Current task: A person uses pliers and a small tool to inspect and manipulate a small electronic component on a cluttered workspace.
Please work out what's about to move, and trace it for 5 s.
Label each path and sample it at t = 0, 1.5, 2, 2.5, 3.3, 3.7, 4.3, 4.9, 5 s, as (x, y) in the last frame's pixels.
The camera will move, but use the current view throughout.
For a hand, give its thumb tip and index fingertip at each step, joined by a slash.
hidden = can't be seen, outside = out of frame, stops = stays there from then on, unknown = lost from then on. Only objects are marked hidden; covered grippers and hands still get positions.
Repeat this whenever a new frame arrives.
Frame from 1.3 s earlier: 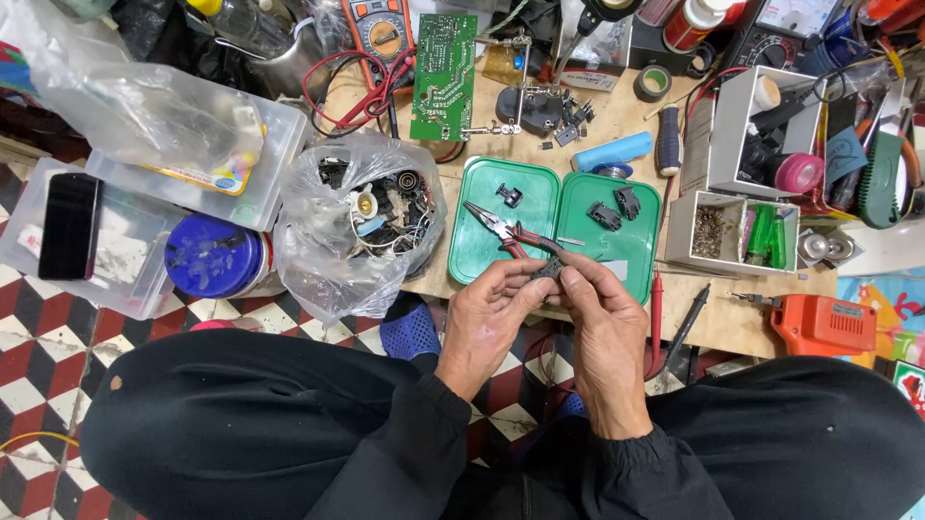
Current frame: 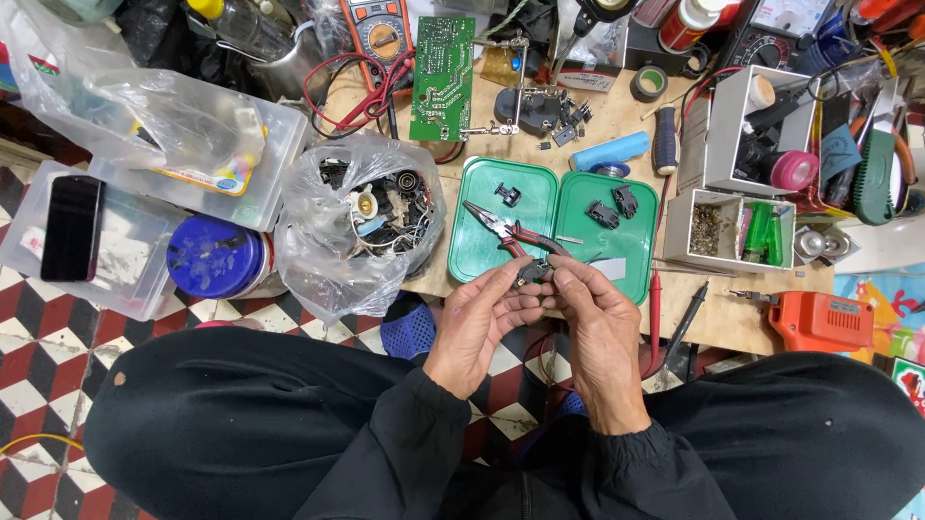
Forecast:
left hand: (511, 269)/(527, 259) (507, 274)/(523, 264) (511, 277)/(528, 277) (506, 280)/(526, 271) (517, 275)/(536, 298) stops

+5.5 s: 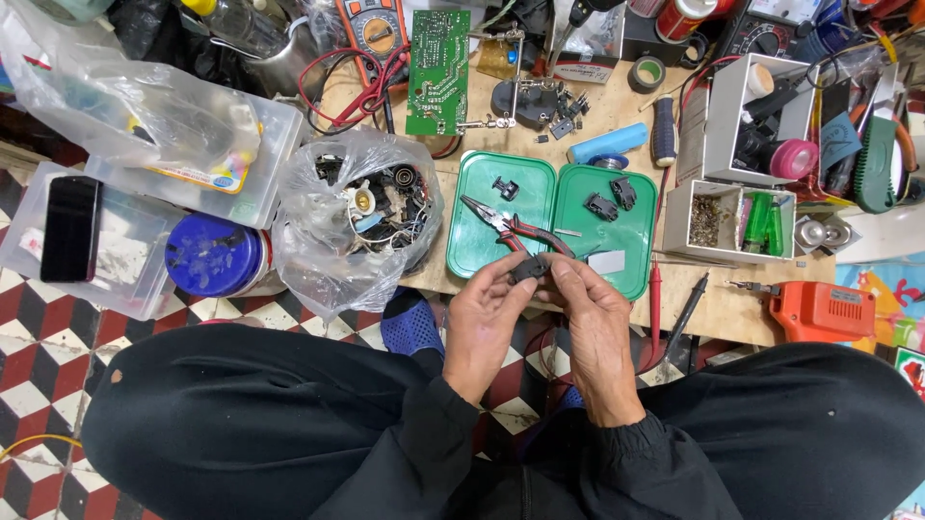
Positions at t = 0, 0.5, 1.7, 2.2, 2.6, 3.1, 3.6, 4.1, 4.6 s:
small black switch component: (529, 269) (531, 275) (532, 270) (528, 265) (530, 254) (523, 263) (543, 263) (544, 270) (555, 272)
left hand: (538, 284)/(525, 253) (541, 291)/(526, 251) (536, 286)/(525, 263) (531, 278)/(525, 250) (514, 262)/(515, 230) (504, 260)/(512, 243) (528, 271)/(540, 242) (548, 279)/(545, 246) (566, 290)/(560, 260)
right hand: (560, 264)/(545, 254) (556, 267)/(547, 259) (559, 264)/(546, 247) (557, 265)/(549, 252) (548, 269)/(549, 255) (520, 300)/(534, 262) (536, 297)/(545, 240) (567, 274)/(565, 255) (583, 263)/(581, 249)

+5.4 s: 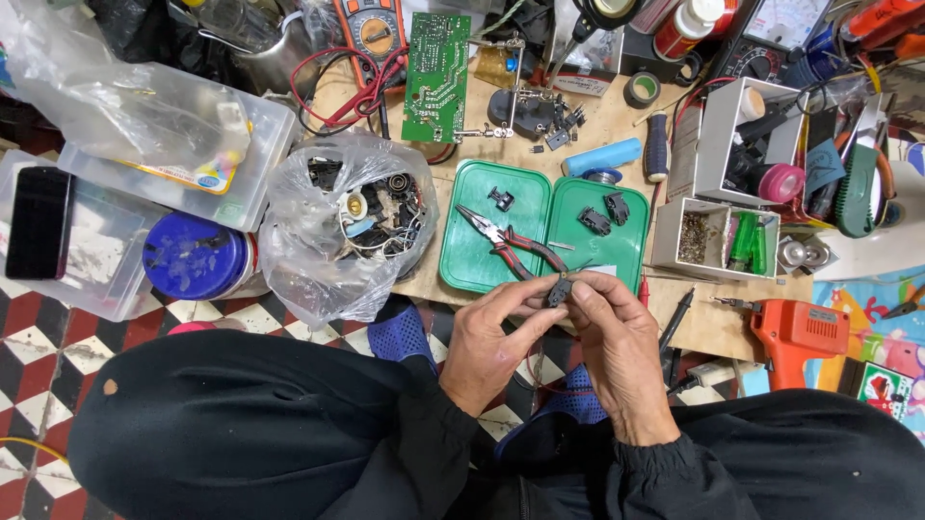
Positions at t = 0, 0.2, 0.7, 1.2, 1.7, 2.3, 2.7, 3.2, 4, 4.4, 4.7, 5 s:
small black switch component: (558, 292) (557, 289) (553, 286) (542, 290) (540, 295) (533, 289) (546, 291) (573, 301) (474, 246) (498, 241) (511, 230) (494, 233)
red and black needle-nose pliers: (503, 240) (503, 240) (503, 240) (503, 240) (503, 240) (503, 240) (503, 240) (503, 240) (503, 240) (515, 234) (522, 230) (528, 225)
left hand: (566, 312)/(557, 275) (558, 306)/(555, 274) (539, 286)/(545, 274) (561, 314)/(546, 278) (553, 313)/(546, 292) (539, 306)/(544, 280) (553, 305)/(549, 270) (585, 328)/(572, 288) (472, 264)/(468, 243) (498, 253)/(497, 237) (510, 244)/(505, 230) (491, 241)/(489, 231)
right hand: (580, 288)/(576, 278) (577, 288)/(571, 274) (538, 303)/(563, 269) (540, 307)/(552, 265) (542, 324)/(558, 276) (536, 326)/(550, 265) (574, 298)/(570, 272) (597, 292)/(578, 270) (613, 293)/(596, 299) (645, 273)/(634, 265) (752, 227)/(726, 235) (908, 172)/(914, 155)

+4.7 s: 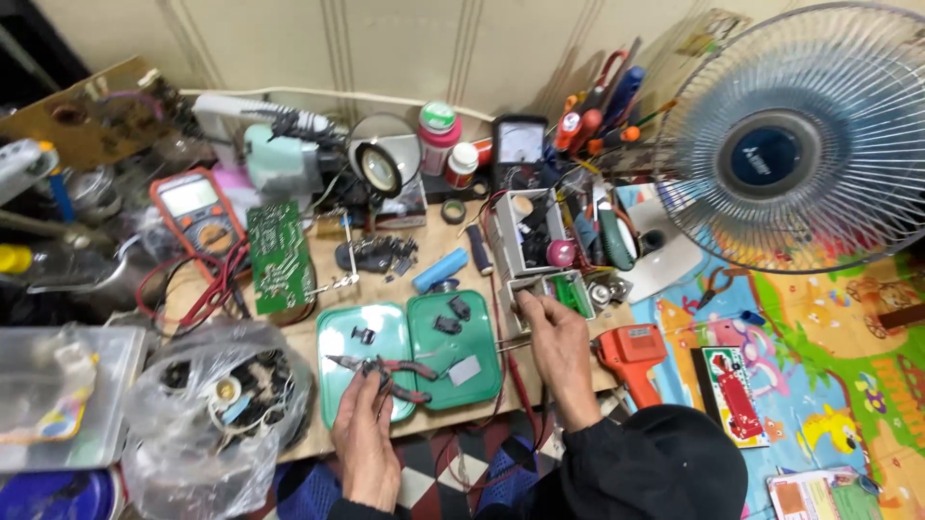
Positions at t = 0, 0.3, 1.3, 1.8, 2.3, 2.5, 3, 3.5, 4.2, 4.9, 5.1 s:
small black switch component: (371, 370) (368, 375) hidden hidden (348, 395) (370, 348) (386, 344) (369, 382) (370, 411) stops
red and black screwdriver: hidden hidden hidden hidden hidden hidden (520, 334) (484, 375) (461, 411) (462, 412) (458, 423)
right hand: (525, 301)/(519, 311) (592, 234)/(597, 221) (606, 244)/(602, 241) (603, 222)/(601, 222) (614, 217)/(612, 222) (681, 194)/(673, 195) (488, 345)/(469, 327) (447, 369)/(430, 370) (407, 417)/(416, 409) (410, 414)/(422, 414) (409, 422)/(414, 404)

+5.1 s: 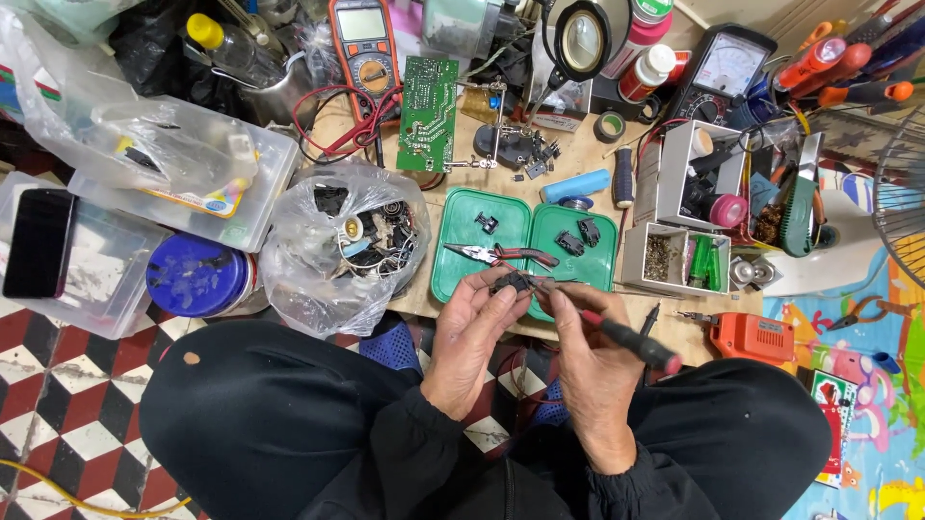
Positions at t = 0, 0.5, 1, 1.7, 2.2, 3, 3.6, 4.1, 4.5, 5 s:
small black switch component: (512, 283) (510, 284) (509, 285) (504, 294) (502, 295) (496, 299) (492, 298) (494, 293) (488, 293) (476, 289)
red and black screwdriver: (607, 326) (608, 328) (612, 331) (595, 352) (593, 346) (591, 351) (561, 362) (571, 353) (559, 358) (566, 317)
left hand: (507, 297)/(509, 272) (509, 302)/(507, 276) (506, 300)/(506, 275) (517, 308)/(513, 275) (514, 308)/(513, 277) (511, 311)/(508, 282) (505, 308)/(502, 280) (505, 307)/(502, 278) (496, 304)/(495, 279) (476, 291)/(475, 275)
right hand: (554, 304)/(564, 289) (561, 304)/(557, 294) (566, 306)/(562, 297) (541, 318)/(535, 297) (541, 317)/(533, 299) (538, 320)/(526, 304) (517, 324)/(515, 301) (524, 320)/(522, 300) (515, 320)/(511, 298) (522, 290)/(507, 281)

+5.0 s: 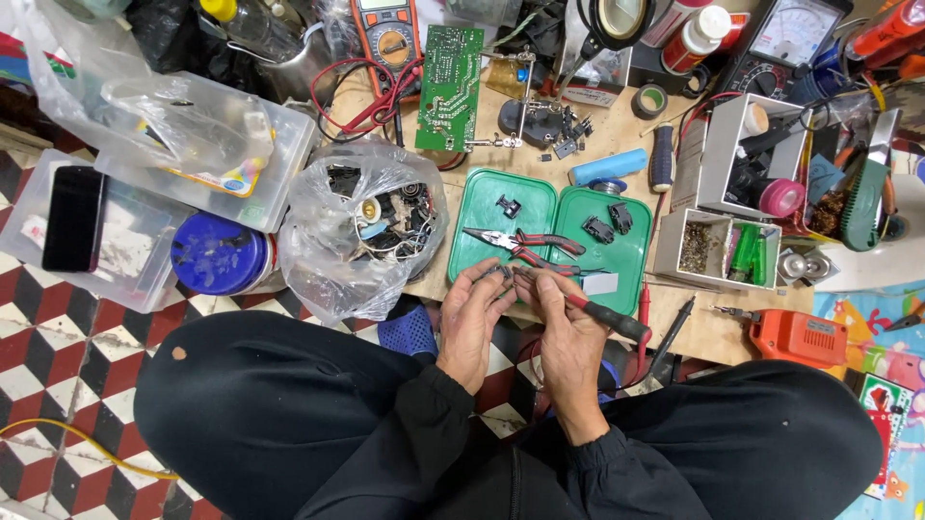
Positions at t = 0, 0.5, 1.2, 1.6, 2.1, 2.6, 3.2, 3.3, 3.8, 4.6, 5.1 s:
small black switch component: (497, 273) (501, 272) (492, 268) (491, 266) (490, 261) (479, 264) (518, 275) (521, 274) (511, 264) stops
red and black screwdriver: (590, 308) (589, 307) (557, 306) (585, 290) (600, 281) (593, 269) (589, 273) (589, 272) (587, 274) (579, 273) (592, 275)
left hand: (497, 275)/(497, 258) (507, 271)/(507, 250) (494, 267)/(489, 250) (481, 262)/(488, 247) (477, 254)/(489, 251) (472, 263)/(474, 248) (520, 290)/(519, 257) (520, 290)/(522, 258) (514, 282)/(506, 254) stops
right hand: (544, 277)/(529, 267) (539, 279)/(528, 272) (521, 278)/(511, 269) (550, 264)/(528, 261) (558, 265)/(543, 261) (549, 273)/(538, 269) (538, 272)/(530, 260) (541, 270)/(531, 259) (535, 276)/(525, 269) (525, 284)/(521, 271) (546, 279)/(534, 266)

